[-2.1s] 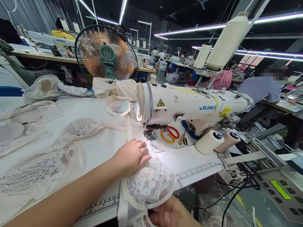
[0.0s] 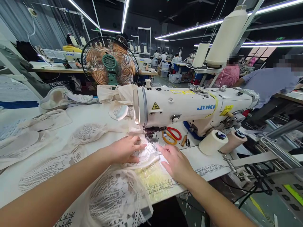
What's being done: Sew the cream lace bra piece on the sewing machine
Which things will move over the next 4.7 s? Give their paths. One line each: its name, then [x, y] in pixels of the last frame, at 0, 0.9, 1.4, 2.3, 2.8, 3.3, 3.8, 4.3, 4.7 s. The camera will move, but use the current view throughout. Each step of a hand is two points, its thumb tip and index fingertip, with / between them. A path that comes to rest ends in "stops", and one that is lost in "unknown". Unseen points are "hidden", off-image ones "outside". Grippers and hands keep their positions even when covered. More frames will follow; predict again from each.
cream lace bra piece: [122, 184] [122, 188] [123, 177] [120, 163] [119, 165] [129, 169] [137, 168] [138, 165] [138, 160]
left hand: [136, 160]/[145, 146] [147, 164]/[152, 163] [143, 153]/[148, 154] [136, 137]/[144, 139] [131, 154]/[133, 155] [138, 138]/[138, 143] [132, 153]/[141, 145] [133, 151]/[141, 142] [135, 142]/[141, 139]
right hand: [162, 162]/[155, 148] [156, 163]/[152, 162] [157, 163]/[149, 158] [158, 162]/[149, 158] [158, 160]/[151, 158] [141, 175]/[138, 176] [150, 165]/[156, 172] [152, 159]/[158, 165] [151, 156]/[153, 163]

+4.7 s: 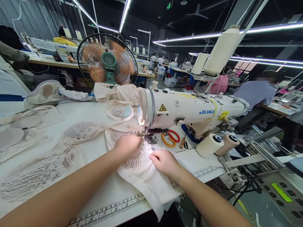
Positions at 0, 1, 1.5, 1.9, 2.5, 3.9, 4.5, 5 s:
cream lace bra piece: [138, 161] [136, 154] [136, 149] [137, 149] [138, 147] [132, 134] [130, 131] [130, 131]
left hand: [135, 144]/[140, 140] [129, 159]/[130, 135] [127, 148]/[129, 127] [129, 145]/[130, 127] [129, 140]/[132, 126] [143, 158]/[145, 150] [141, 149]/[146, 149] [141, 158]/[145, 152]
right hand: [152, 157]/[154, 165] [152, 158]/[147, 150] [150, 158]/[147, 148] [153, 160]/[150, 156] [164, 179]/[164, 179] [155, 165]/[155, 163] [153, 162]/[153, 158] [152, 161]/[149, 152]

